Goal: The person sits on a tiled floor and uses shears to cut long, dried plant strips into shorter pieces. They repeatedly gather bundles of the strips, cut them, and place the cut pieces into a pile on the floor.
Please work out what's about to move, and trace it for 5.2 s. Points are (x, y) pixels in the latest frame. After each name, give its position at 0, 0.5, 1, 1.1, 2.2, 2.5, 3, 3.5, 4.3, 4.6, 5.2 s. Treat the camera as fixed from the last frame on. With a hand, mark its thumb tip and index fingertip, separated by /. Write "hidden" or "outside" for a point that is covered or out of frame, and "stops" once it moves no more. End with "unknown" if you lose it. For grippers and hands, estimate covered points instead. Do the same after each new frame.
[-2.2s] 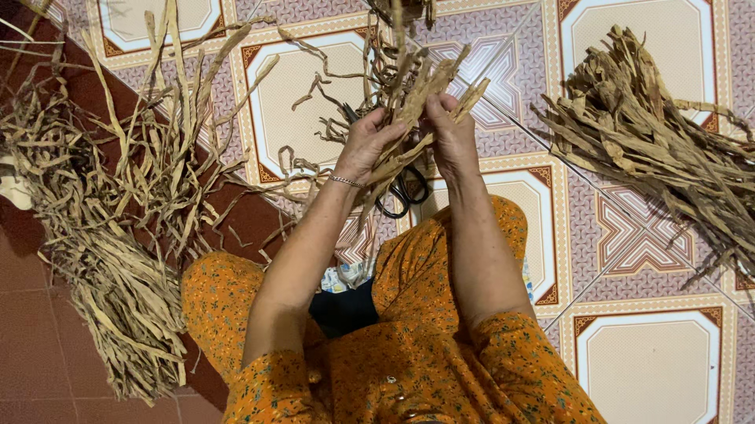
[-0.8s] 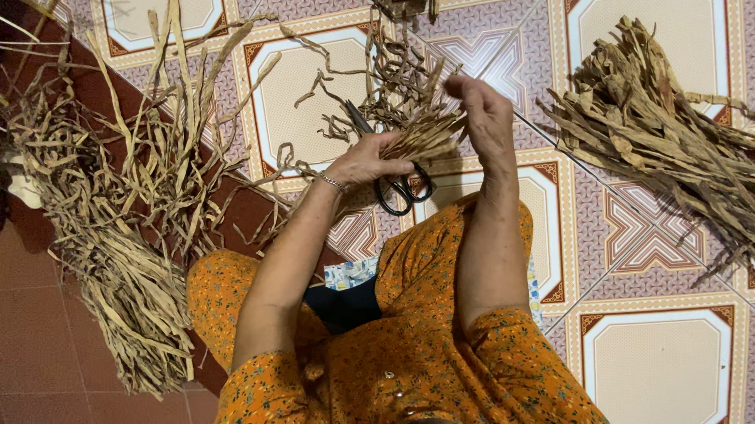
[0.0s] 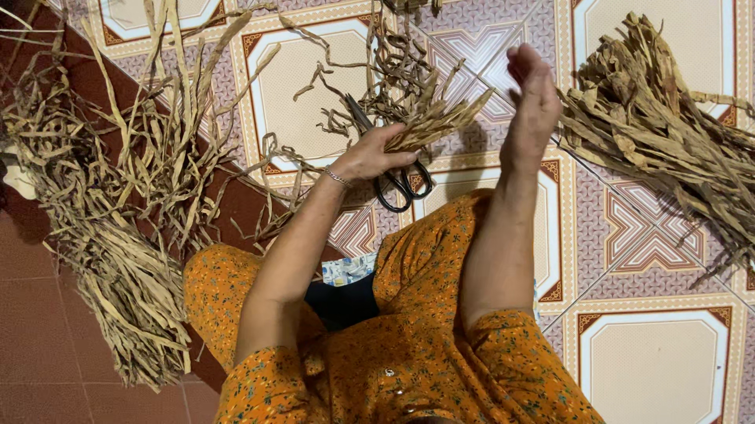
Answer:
bundle of dried plant strips: (383, 151) (385, 146) (363, 168) (362, 163) (354, 140) (352, 110) (331, 91) (303, 90) (311, 128) (306, 132) (282, 148)
left hand: (416, 160)/(414, 139) (418, 145)/(416, 141) (414, 150)/(422, 130) (414, 146)/(420, 125) (401, 126)/(423, 60) (443, 174)/(422, 137) (256, 53)/(274, 47) (234, 26)/(252, 14) (355, 107)/(357, 104) (333, 139)/(322, 154) (342, 155)/(314, 129)
right hand: (539, 66)/(519, 51) (450, 103)/(452, 97) (448, 92)/(433, 67) (484, 74)/(462, 49) (432, 96)/(425, 104) (463, 82)/(454, 98) (454, 91)/(446, 105) (430, 106)/(434, 104) (514, 71)/(495, 77) (555, 68)/(540, 73) (525, 67)/(518, 67)

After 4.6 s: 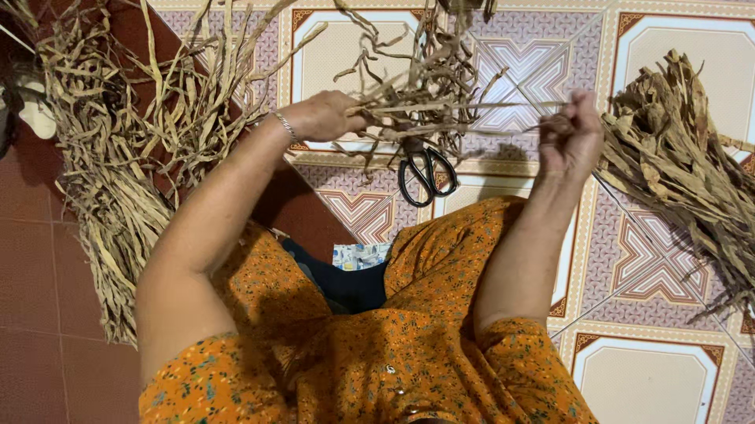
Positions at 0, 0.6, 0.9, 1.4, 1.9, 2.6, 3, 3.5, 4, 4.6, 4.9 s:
bundle of dried plant strips: (342, 114) (316, 126) (331, 138) (337, 163) (360, 153) (310, 143) (296, 135) (287, 119) (301, 131) (303, 138) (303, 140)
black-handled shears: (414, 144) (414, 144) (414, 144) (414, 144) (414, 144) (414, 144) (408, 141) (421, 172) (379, 171) (399, 155) (385, 162)
left hand: (369, 125)/(354, 138) (375, 142)/(349, 114) (370, 150)/(361, 102) (382, 174)/(367, 118) (345, 169)/(345, 169) (330, 119)/(333, 145) (310, 101)/(323, 114) (303, 84)/(303, 119) (322, 100)/(316, 132) (321, 106)/(318, 139) (320, 109)/(320, 142)
right hand: (594, 93)/(578, 95) (569, 86)/(561, 85) (369, 156)/(387, 137) (430, 105)/(421, 99) (536, 91)/(543, 76) (581, 102)/(574, 110) (417, 176)/(423, 159) (414, 172)/(433, 154) (413, 168)/(362, 180) (417, 159)/(379, 166) (414, 163)/(366, 164)

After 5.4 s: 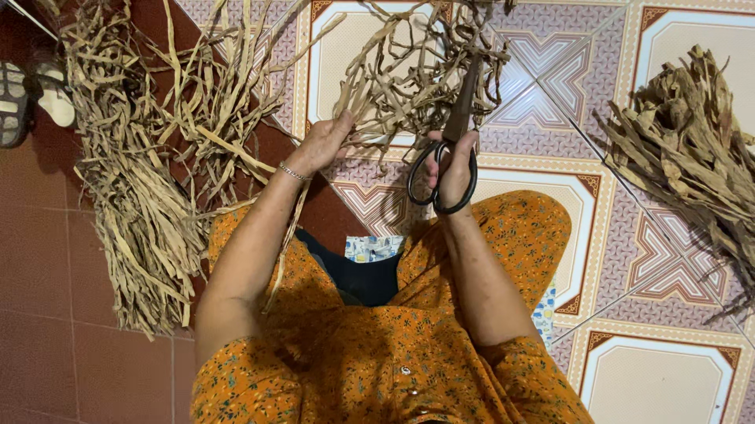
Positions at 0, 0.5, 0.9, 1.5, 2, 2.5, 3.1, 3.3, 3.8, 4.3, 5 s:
bundle of dried plant strips: (328, 141) (327, 156) (319, 165) (310, 139) (307, 134) (302, 136) (293, 138) (288, 141) (291, 130) (298, 129) (308, 136)
black-handled shears: (457, 126) (429, 111) (444, 102) (484, 123) (420, 148) (424, 144) (435, 108) (438, 108) (441, 113) (387, 168) (396, 151)
left hand: (345, 114)/(352, 144) (353, 139)/(345, 168) (342, 151)/(335, 175) (321, 112)/(338, 142) (321, 101)/(310, 135) (315, 102)/(326, 136) (305, 110)/(309, 144) (299, 111)/(314, 141) (320, 116)/(318, 123) (332, 122)/(324, 117) (325, 109)/(338, 132)
right hand: (474, 134)/(427, 136) (468, 114)/(408, 123) (466, 106)/(423, 104) (500, 133)/(457, 120) (433, 154)/(397, 159) (437, 152)/(400, 162) (457, 109)/(420, 115) (452, 108)/(416, 126) (443, 125)/(419, 127) (418, 159)/(371, 182) (410, 151)/(381, 166)

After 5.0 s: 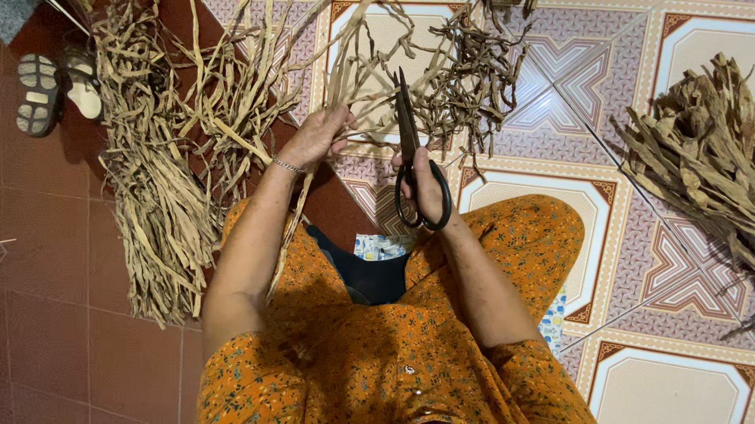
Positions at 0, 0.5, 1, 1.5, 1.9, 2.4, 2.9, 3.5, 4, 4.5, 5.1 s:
bundle of dried plant strips: (323, 133) (324, 134) (336, 151) (328, 148) (333, 157) (333, 155) (301, 155) (303, 159) (312, 111) (362, 124) (514, 162)
black-handled shears: (410, 151) (417, 151) (427, 140) (444, 138) (437, 137) (470, 127) (435, 139) (432, 132) (445, 130) (433, 130) (437, 138)
left hand: (342, 107)/(353, 130) (346, 104)/(359, 132) (364, 136)/(363, 154) (352, 127)/(360, 139) (365, 149)/(369, 148) (360, 145)/(363, 139) (351, 147)/(361, 109) (353, 145)/(365, 119) (346, 106)/(345, 114) (389, 134)/(380, 62) (409, 160)/(414, 156)
right hand: (425, 151)/(395, 166) (445, 159)/(393, 156) (455, 141)/(401, 151) (465, 148)/(420, 142) (453, 141)/(420, 134) (482, 135)/(443, 139) (446, 143)/(433, 168) (445, 132)/(421, 148) (429, 151)/(452, 144) (417, 162)/(434, 142) (599, 160)/(588, 159)

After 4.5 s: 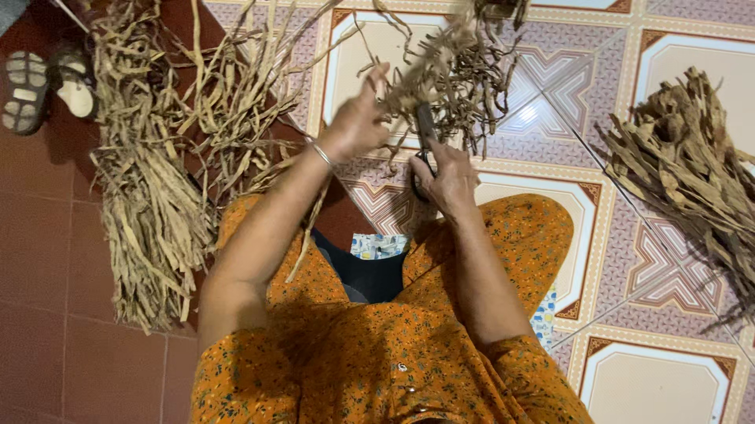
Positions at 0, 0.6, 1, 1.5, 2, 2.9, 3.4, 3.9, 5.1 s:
bundle of dried plant strips: (360, 124) (506, 162) (694, 230) (743, 271) (727, 267) hidden hidden hidden hidden
loose bunch of dried plant strips: (236, 97) (236, 97) (236, 97) (236, 97) (236, 97) (238, 91) (272, 124) (278, 134) (286, 153)
left hand: (386, 134)/(378, 65) (405, 160)/(410, 155) (532, 155)/(544, 150) (555, 184)/(593, 148) (432, 183)/(438, 160) (284, 119)/(222, 72) (267, 172)/(286, 142) (313, 86)/(295, 57) (390, 158)/(397, 163)
right hand: (412, 162)/(428, 144) (584, 159)/(574, 159) outside outside outside/(751, 320) (452, 123)/(450, 130) (452, 134)/(455, 134) (431, 144)/(439, 142) (439, 127)/(421, 125)

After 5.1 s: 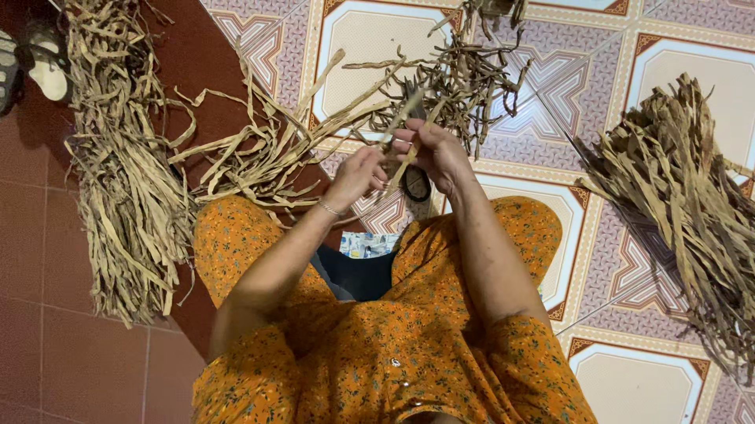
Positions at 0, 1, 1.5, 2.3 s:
few dried plant strips: (399, 159) (412, 170) stops
left hand: (378, 155)/(385, 159) (465, 91)/(452, 105) (407, 138)/(418, 135) (354, 200)/(357, 193)
right hand: (428, 125)/(410, 122) (410, 168)/(401, 176) (444, 126)/(417, 127) (474, 115)/(463, 114)

